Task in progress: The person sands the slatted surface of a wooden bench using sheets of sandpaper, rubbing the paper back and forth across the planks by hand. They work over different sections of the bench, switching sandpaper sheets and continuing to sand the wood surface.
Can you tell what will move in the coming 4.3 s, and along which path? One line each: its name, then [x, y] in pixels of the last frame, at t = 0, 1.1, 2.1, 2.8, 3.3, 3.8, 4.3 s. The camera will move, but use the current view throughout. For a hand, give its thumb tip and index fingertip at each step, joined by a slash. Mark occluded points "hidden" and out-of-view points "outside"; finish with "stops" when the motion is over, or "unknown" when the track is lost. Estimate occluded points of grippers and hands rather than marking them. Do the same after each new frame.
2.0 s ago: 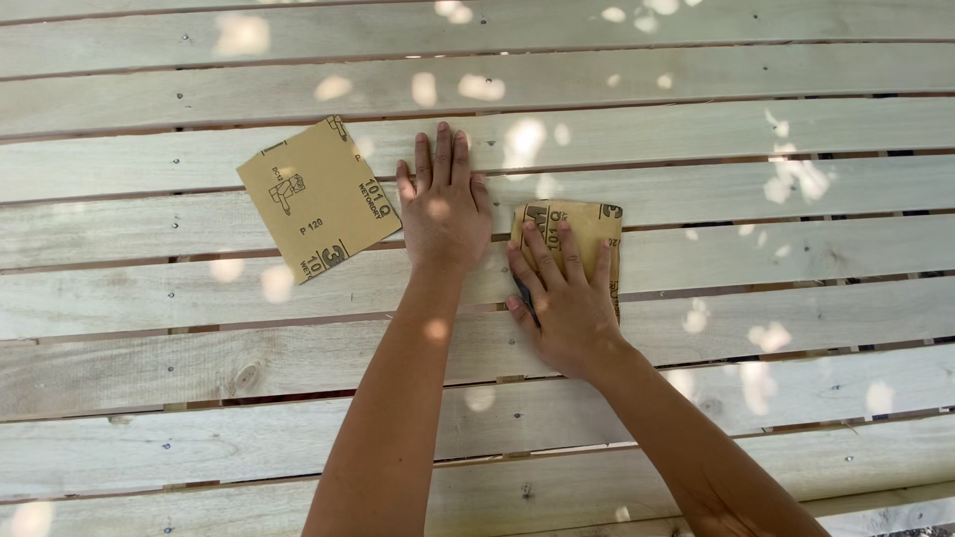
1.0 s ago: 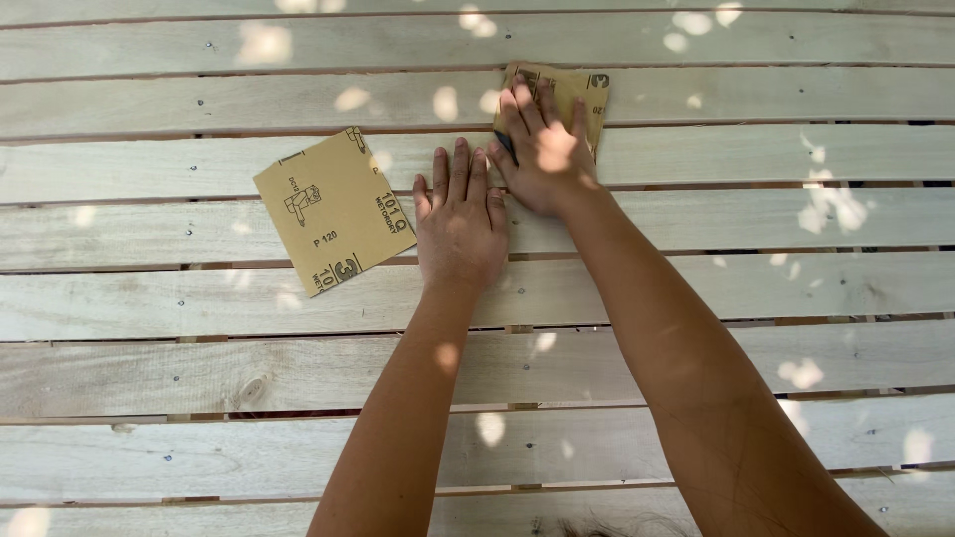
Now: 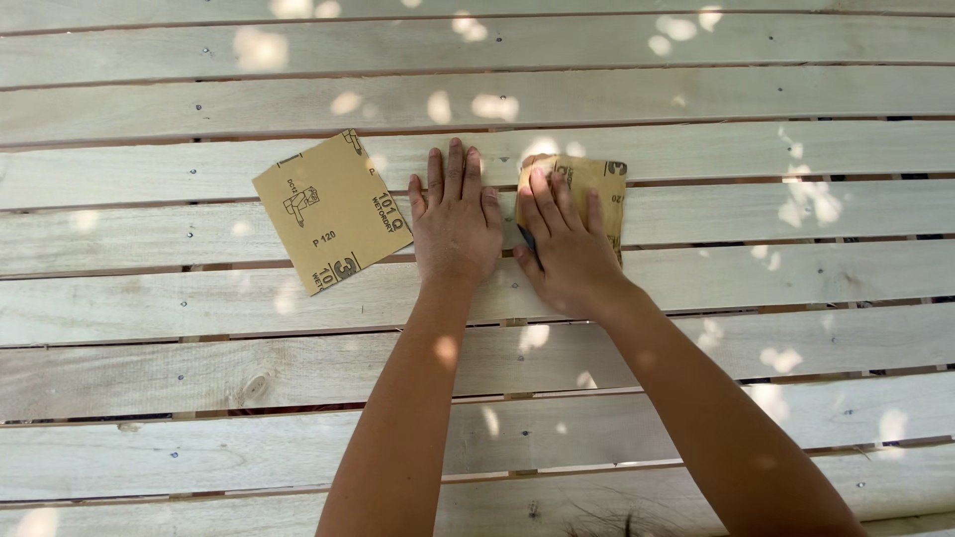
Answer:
folded tan and black sandpaper: [571, 213] [591, 123] [576, 169] [554, 103] [554, 174] [559, 240] [551, 83]
right hand: [519, 248]/[528, 188] [530, 148]/[544, 96] [527, 204]/[533, 150] [499, 132]/[508, 81] [503, 211]/[505, 156] [500, 281]/[511, 214] [490, 107]/[503, 54]

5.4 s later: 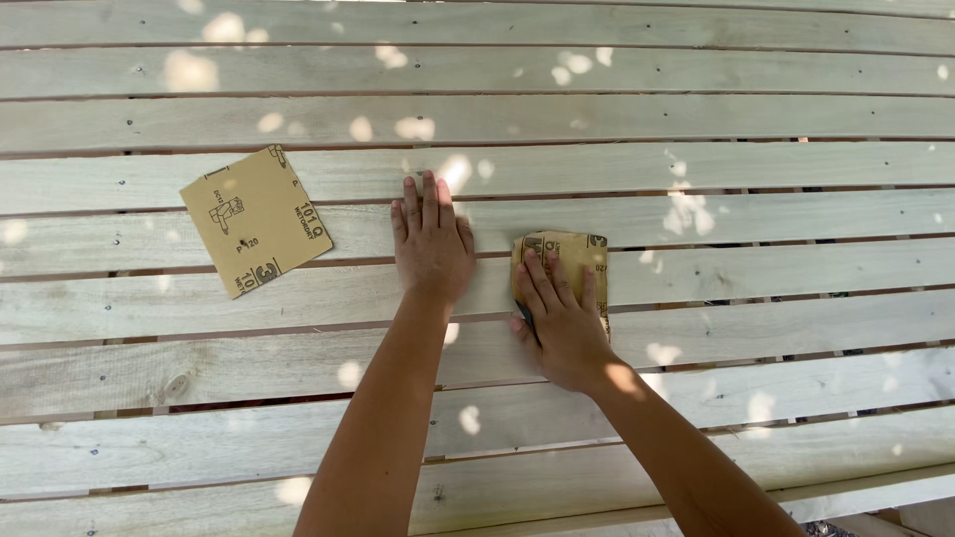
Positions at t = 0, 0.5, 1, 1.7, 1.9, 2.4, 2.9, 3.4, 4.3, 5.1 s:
folded tan and black sandpaper: [561, 286] [541, 117] [556, 207] [558, 260] [544, 148] [536, 276] [501, 91] [496, 216] [498, 199] [499, 216]
left hand: [462, 216]/[437, 177] [476, 210]/[448, 170] [480, 216]/[456, 177] [479, 221]/[455, 181] [478, 220]/[450, 178] [460, 221]/[437, 178] [416, 200]/[391, 163] [427, 201]/[407, 157] [422, 195]/[394, 156] [422, 194]/[393, 152]
right hand: [511, 313]/[520, 260] [491, 137]/[503, 91] [505, 237]/[510, 187] [508, 288]/[510, 237] [495, 172]/[505, 125] [490, 306]/[495, 252] [451, 104]/[460, 63] [451, 258]/[456, 208] [448, 235]/[458, 184] [447, 252]/[459, 201]

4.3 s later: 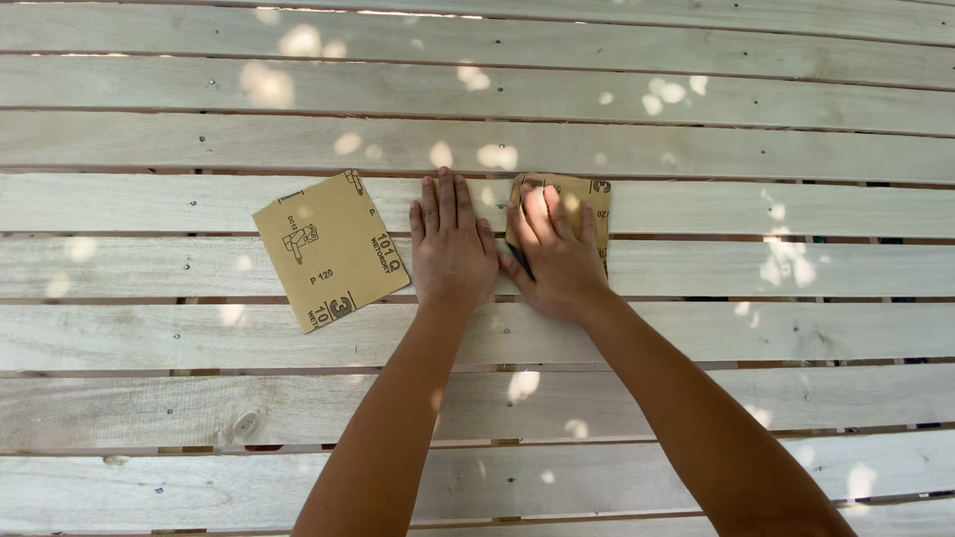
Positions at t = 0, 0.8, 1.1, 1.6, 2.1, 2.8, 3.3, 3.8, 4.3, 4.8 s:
folded tan and black sandpaper: [560, 227] [560, 245] [555, 87] [563, 281] [547, 98] [557, 95] [563, 286] [559, 92] [555, 214] [544, 188]
right hand: [504, 262]/[516, 208] [504, 281]/[518, 227] [498, 104]/[512, 58] [507, 315]/[518, 256] [492, 120]/[508, 71] [499, 112]/[512, 67] [505, 322]/[512, 261] [499, 110]/[516, 62] [500, 248]/[512, 195] [493, 219]/[501, 166]

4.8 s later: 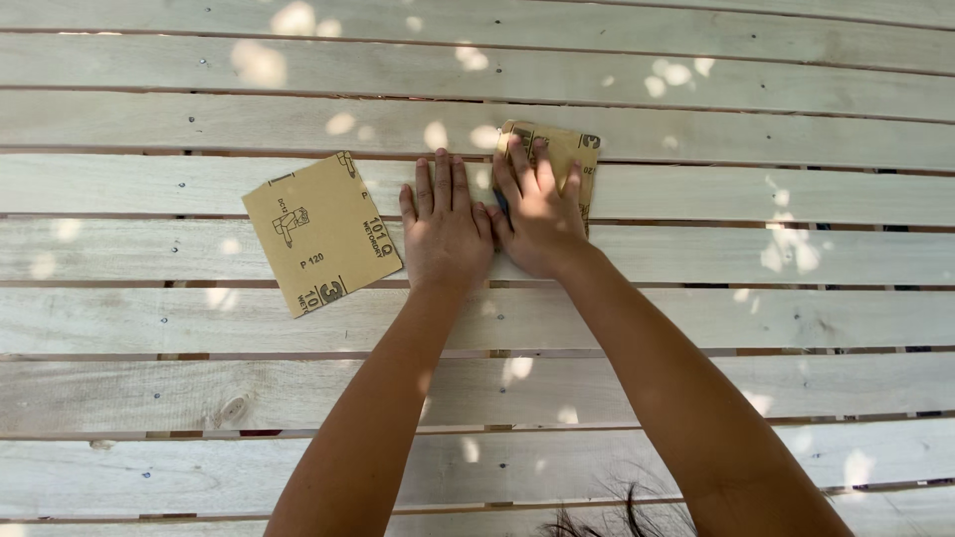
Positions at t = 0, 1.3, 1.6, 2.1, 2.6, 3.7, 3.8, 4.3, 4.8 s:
folded tan and black sandpaper: [545, 178] [564, 104] [582, 190] [606, 130] [620, 276] [598, 133] [595, 85] [605, 275] [580, 99]
left hand: [478, 206]/[451, 159] [472, 214]/[446, 166] [470, 208]/[448, 162] [534, 200]/[509, 155] [530, 183]/[503, 136] [532, 192]/[505, 147] [532, 184]/[507, 143] stops
right hand: [492, 210]/[500, 155] [504, 119]/[519, 74] [534, 216]/[538, 168] [551, 159]/[557, 110] [559, 307]/[573, 248] [540, 163]/[549, 112] [536, 105]/[548, 58] [548, 313]/[557, 253] [521, 122]/[538, 69]

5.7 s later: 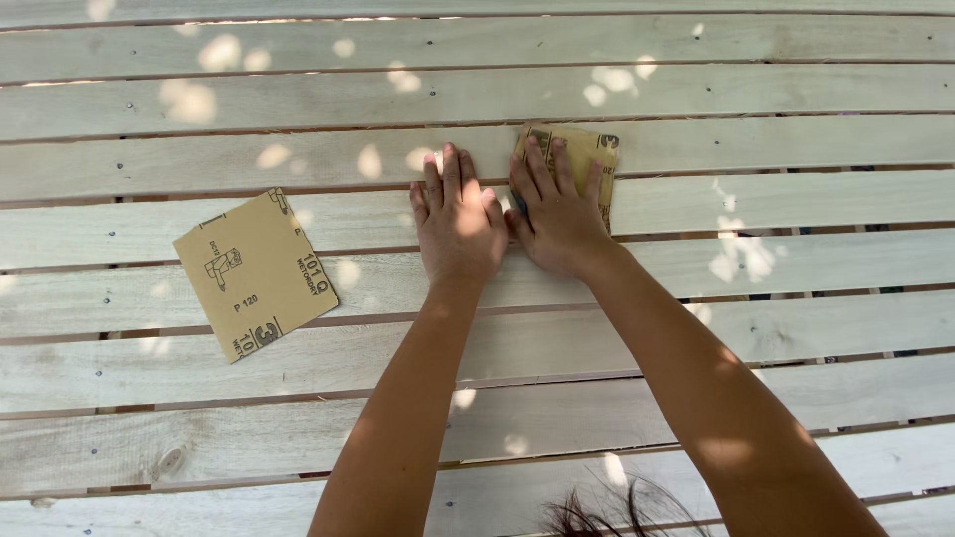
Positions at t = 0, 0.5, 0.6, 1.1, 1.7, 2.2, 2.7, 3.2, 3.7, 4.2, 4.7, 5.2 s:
folded tan and black sandpaper: [564, 179] [601, 112] [600, 84] [616, 275] [599, 187] [602, 110] [594, 224] [651, 215] [605, 189] [535, 255] [511, 121] [520, 133]
left hand: [487, 196]/[458, 157] [495, 197]/[454, 153] [491, 192]/[452, 149] [535, 212]/[498, 170] [524, 187]/[490, 148] [529, 192]/[496, 154] [526, 203]/[500, 139] [578, 220]/[578, 179] [694, 254]/[650, 222] [557, 279]/[567, 230] [561, 141]/[526, 96] [569, 152]/[534, 108]
right hand: [510, 213]/[516, 156] [538, 136]/[551, 87] [542, 103]/[556, 58] [563, 311]/[570, 254] [547, 222]/[556, 166] [544, 134]/[555, 86] [611, 234]/[597, 220] [745, 214]/[685, 190] [633, 213]/[632, 208] [636, 235]/[647, 191] [604, 223]/[625, 170] [603, 219]/[620, 165]

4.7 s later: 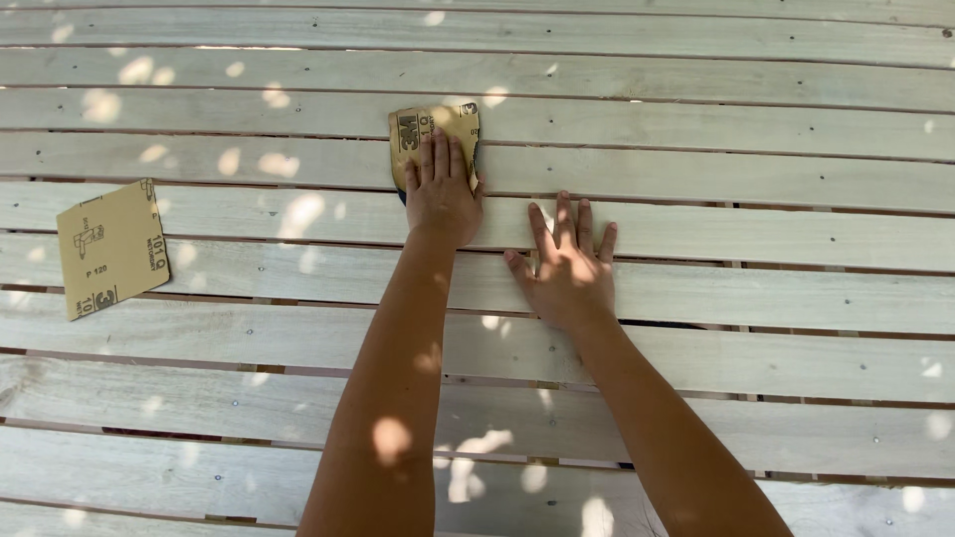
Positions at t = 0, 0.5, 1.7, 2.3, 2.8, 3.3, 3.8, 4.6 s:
folded tan and black sandpaper: [434, 152] [439, 163] [455, 223] [442, 166] [442, 186] [455, 191] [483, 194] [505, 275]
left hand: [482, 173]/[453, 131] [484, 183]/[458, 142] [496, 257]/[483, 214] [486, 189]/[469, 151] [491, 214]/[481, 174] [504, 221]/[489, 178] [530, 222]/[518, 176] [544, 310]/[539, 259]
right hand: [507, 253]/[536, 204] [506, 249]/[534, 199] [524, 210]/[545, 174] [522, 205]/[545, 167] [519, 201]/[543, 164] [530, 216]/[548, 176] [554, 252]/[580, 212] [551, 244]/[577, 212]

